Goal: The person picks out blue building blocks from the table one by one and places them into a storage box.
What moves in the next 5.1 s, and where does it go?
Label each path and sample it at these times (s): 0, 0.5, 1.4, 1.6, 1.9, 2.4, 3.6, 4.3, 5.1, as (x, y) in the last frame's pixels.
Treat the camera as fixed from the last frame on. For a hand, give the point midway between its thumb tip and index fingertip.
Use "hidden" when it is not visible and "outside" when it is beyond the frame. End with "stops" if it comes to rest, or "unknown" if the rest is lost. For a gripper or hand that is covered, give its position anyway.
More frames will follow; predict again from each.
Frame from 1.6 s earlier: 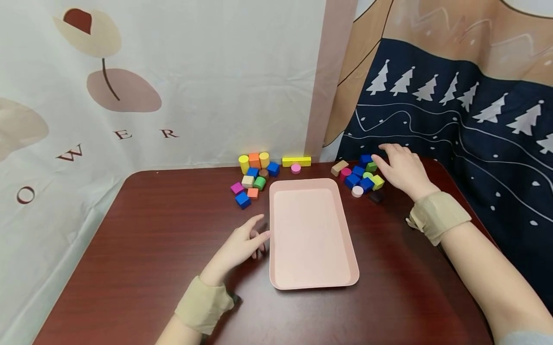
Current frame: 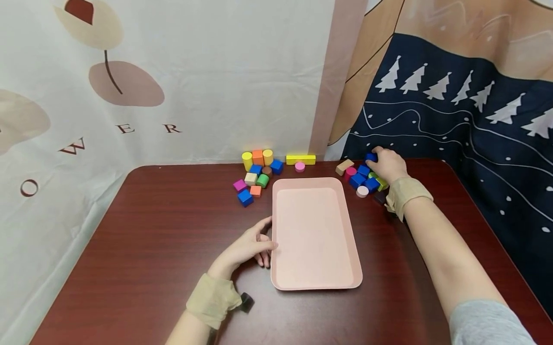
blue cube block: (371, 157) (370, 158) (361, 148) (351, 149) (330, 156) (307, 172) (292, 193) stops
right hand: (364, 157) (363, 156) (353, 145) (341, 147) (319, 156) (296, 172) (281, 193) stops

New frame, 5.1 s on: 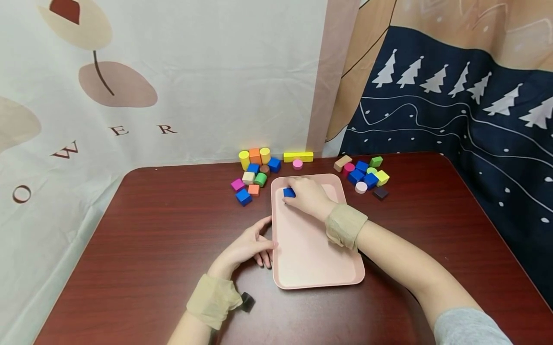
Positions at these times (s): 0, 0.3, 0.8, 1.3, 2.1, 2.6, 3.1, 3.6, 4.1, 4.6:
right hand: (276, 192) (276, 191) (277, 191) (282, 187) (300, 171) (313, 160) (330, 154) (345, 153) (352, 156) (354, 160)

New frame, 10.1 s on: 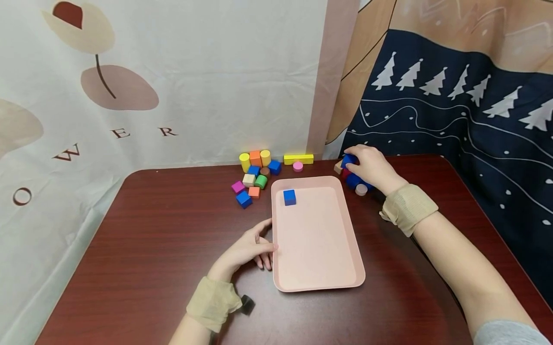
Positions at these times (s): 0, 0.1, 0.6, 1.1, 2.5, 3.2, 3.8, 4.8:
blue cube block: (350, 160) (348, 160) (339, 164) (327, 170) (314, 190) (313, 195) stops
right hand: (339, 158) (337, 158) (328, 161) (317, 169) (302, 190) (301, 194) stops

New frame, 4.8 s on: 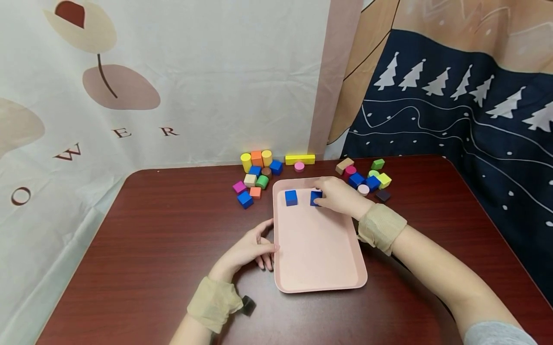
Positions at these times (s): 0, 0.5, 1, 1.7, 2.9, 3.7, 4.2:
right hand: (303, 195) (306, 189) (312, 184) (324, 180) (339, 173) (348, 175) (348, 177)

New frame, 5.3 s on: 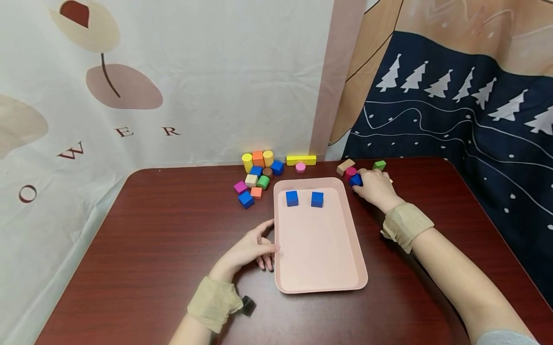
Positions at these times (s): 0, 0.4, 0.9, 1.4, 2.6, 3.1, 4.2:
blue cube block: (356, 180) (356, 180) (356, 179) (355, 176) (347, 175) (343, 176) (324, 185)
right hand: (350, 180) (351, 180) (350, 177) (347, 175) (337, 172) (332, 175) (313, 184)

